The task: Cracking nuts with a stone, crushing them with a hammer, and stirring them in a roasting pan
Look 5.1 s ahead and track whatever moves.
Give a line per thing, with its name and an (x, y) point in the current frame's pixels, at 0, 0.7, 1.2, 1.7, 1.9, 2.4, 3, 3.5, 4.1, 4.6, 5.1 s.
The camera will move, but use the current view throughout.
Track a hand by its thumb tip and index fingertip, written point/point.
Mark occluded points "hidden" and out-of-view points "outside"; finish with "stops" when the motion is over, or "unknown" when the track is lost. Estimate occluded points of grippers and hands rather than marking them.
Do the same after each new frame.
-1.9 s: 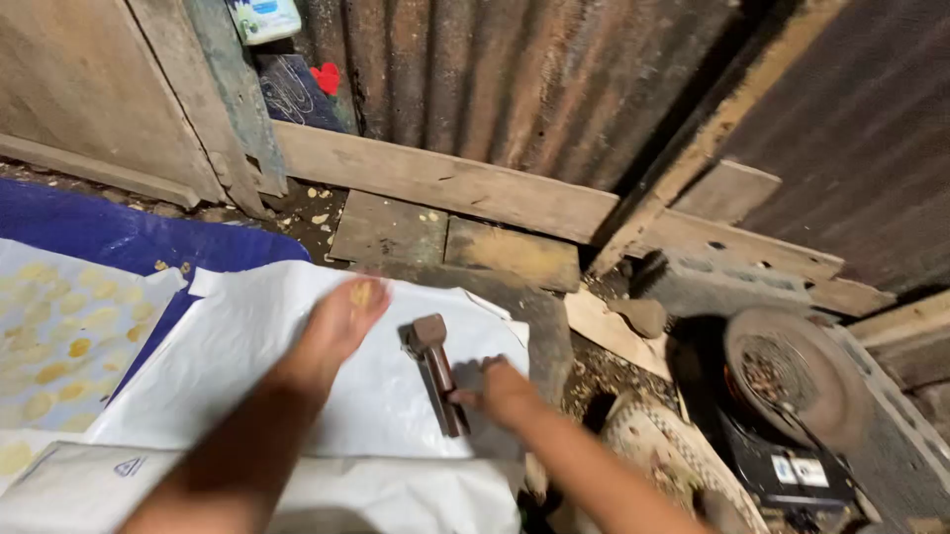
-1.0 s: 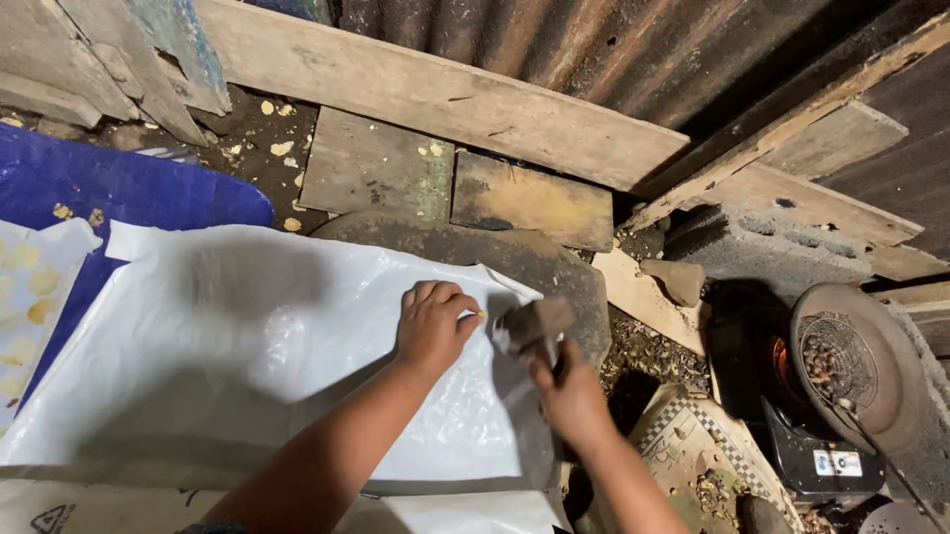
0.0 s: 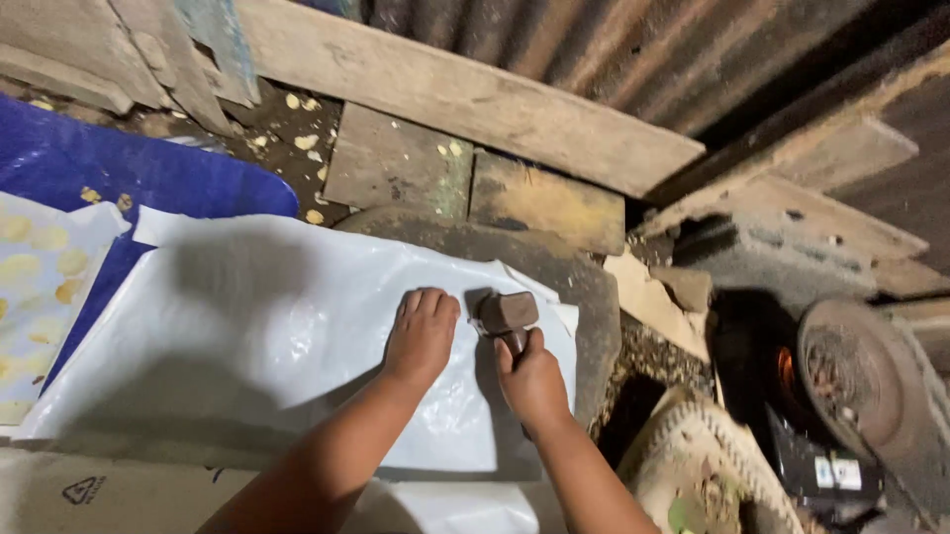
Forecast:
metal hammer with brown handle: (514, 329) (516, 320) (539, 290) (511, 311) (526, 281) (495, 323) (548, 302) (495, 296) (495, 336) (510, 284) (475, 303)
left hand: (456, 314)/(453, 314) (440, 319)/(441, 317) (446, 308)/(447, 298) (443, 313)/(442, 310) (443, 323)/(439, 313) (421, 331)/(419, 321) (437, 325)/(433, 322) (415, 314)/(407, 314) (418, 330)/(419, 321) (428, 290)/(420, 271) (411, 324)/(411, 318)
right hand: (496, 346)/(522, 343) (501, 336)/(522, 336) (518, 300)/(535, 306) (497, 329)/(518, 329) (512, 301)/(523, 319) (470, 346)/(494, 349) (521, 319)/(518, 357) (476, 321)/(501, 323) (477, 356)/(500, 353) (477, 298)/(491, 309) (454, 320)/(485, 315)

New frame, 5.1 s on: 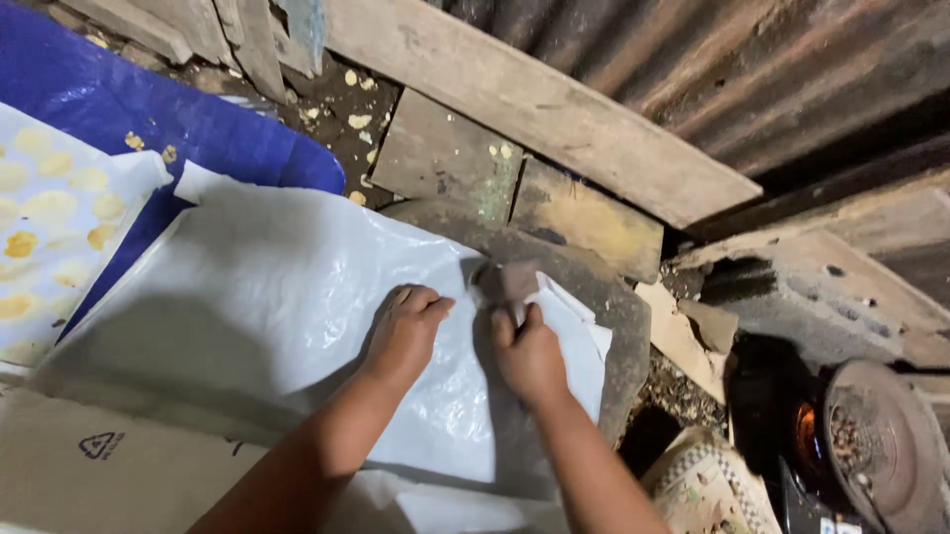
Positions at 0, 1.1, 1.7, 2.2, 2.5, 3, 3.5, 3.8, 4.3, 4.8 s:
metal hammer with brown handle: (514, 301) (591, 291) (510, 313) (478, 303) (485, 394) (477, 407) stops
left hand: (450, 311)/(451, 306) (438, 313)/(437, 283) (411, 307)/(420, 293) (411, 309)/(421, 294) (403, 314)/(411, 295) (360, 348)/(348, 316) (497, 494)/(517, 494) (490, 481)/(511, 476) (455, 474)/(475, 458) (450, 486)/(468, 468)
right hand: (495, 315)/(523, 315) (554, 308)/(561, 343) (490, 331)/(515, 330) (463, 325)/(489, 323) (476, 416)/(501, 412) (637, 511)/(615, 494) outside (529, 522)/(523, 485) (658, 523)/(670, 519) outside/(729, 532)

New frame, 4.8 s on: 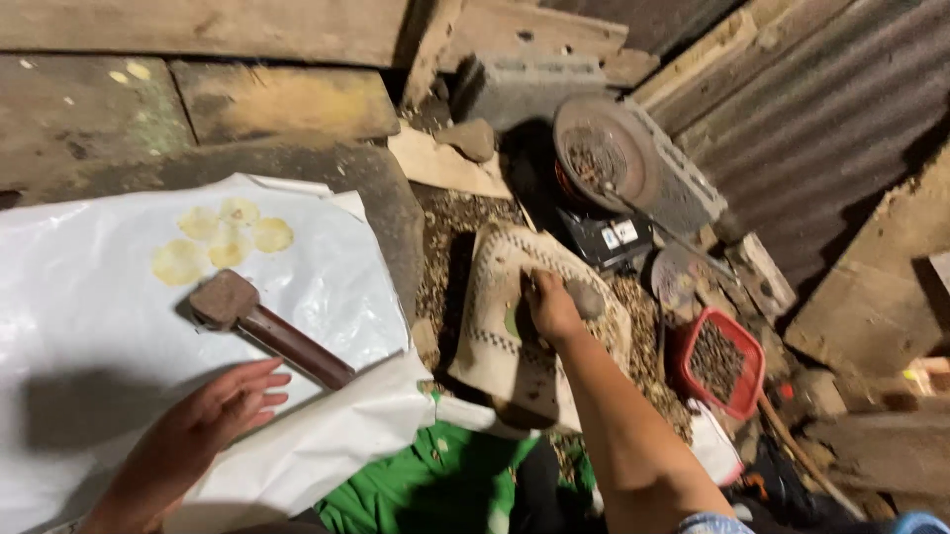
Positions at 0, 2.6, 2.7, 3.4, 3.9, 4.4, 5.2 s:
left hand: (250, 399)/(277, 374) (509, 324)/(486, 299) (579, 311)/(581, 294) (545, 264)/(567, 275) (554, 337)/(561, 321) (559, 318)/(552, 313) (536, 318)/(536, 310)
right hand: (530, 301)/(532, 275) (622, 179)/(619, 178) (602, 195)/(600, 194) (619, 270)/(612, 251) (632, 302)/(638, 300) (580, 327)/(582, 294) (572, 320)/(568, 299)

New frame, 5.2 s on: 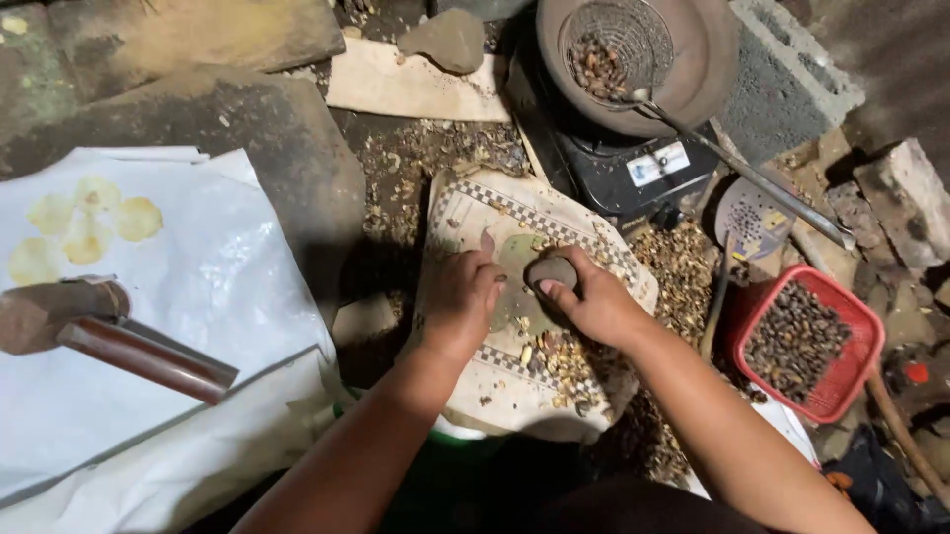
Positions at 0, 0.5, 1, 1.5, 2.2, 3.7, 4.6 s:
round grey stone: (551, 276) (514, 283) (515, 288) (516, 271) (491, 277) (497, 275) (571, 295)
left hand: (500, 290)/(499, 280) (493, 294)/(495, 271) (489, 290)/(488, 278) (480, 290)/(483, 278) (469, 283)/(473, 271) (472, 300)/(463, 261) (488, 323)/(478, 327)
right hand: (545, 297)/(548, 264) (517, 302)/(519, 264) (522, 312)/(529, 273) (510, 290)/(521, 252) (498, 300)/(497, 261) (492, 296)/(509, 260) (530, 342)/(527, 331)

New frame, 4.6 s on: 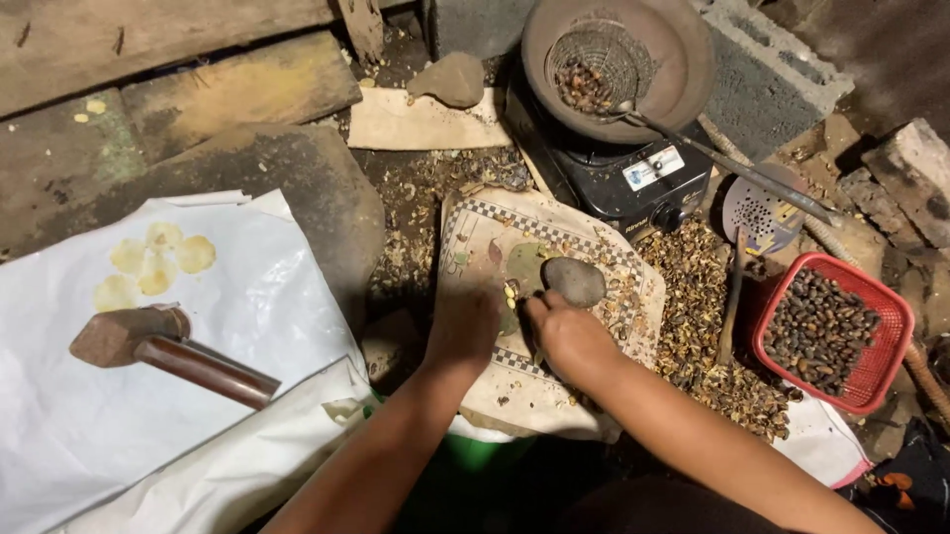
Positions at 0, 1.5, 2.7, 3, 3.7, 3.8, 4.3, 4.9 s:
round grey stone: (573, 280) (536, 285) (590, 298) stops
left hand: (499, 311)/(491, 317) (517, 297)/(517, 276) (486, 321)/(485, 319) (485, 321)/(478, 324) (471, 310)/(476, 313) (456, 286)/(464, 300) (491, 279)/(501, 270) (472, 281)/(492, 274)
right hand: (540, 327)/(537, 318) (535, 296)/(542, 270) (524, 302)/(529, 293) (503, 300)/(500, 287) (501, 330)/(507, 325) (501, 336)/(506, 329) (532, 257)/(536, 264) (517, 269)/(516, 251)

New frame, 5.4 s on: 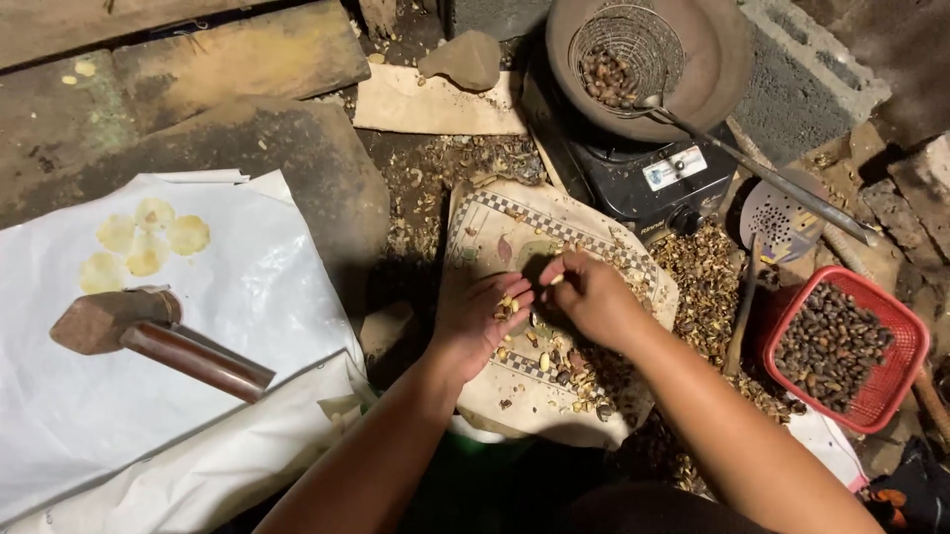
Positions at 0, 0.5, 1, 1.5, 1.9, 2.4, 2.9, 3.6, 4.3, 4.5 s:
metal hammer with brown handle: (154, 341) (154, 341) (154, 341) (154, 341) (139, 281) outside (32, 197) outside outside (21, 204)
handful of pale nut kernels: (506, 309) (509, 303) (479, 295) outside hidden hidden hidden hidden hidden hidden
left hand: (499, 289)/(513, 277) (497, 283)/(515, 266) (485, 265)/(496, 276) outside (18, 266)/(8, 249) (39, 241)/(36, 227) outside (52, 263)/(38, 250) (19, 256)/(23, 249) outside
right hand: (556, 295)/(541, 279) (521, 328)/(532, 315) (559, 316)/(558, 304) (196, 370)/(215, 344) (135, 315)/(156, 289) outside (23, 216)/(66, 186) outside outside (29, 231)/(65, 199)

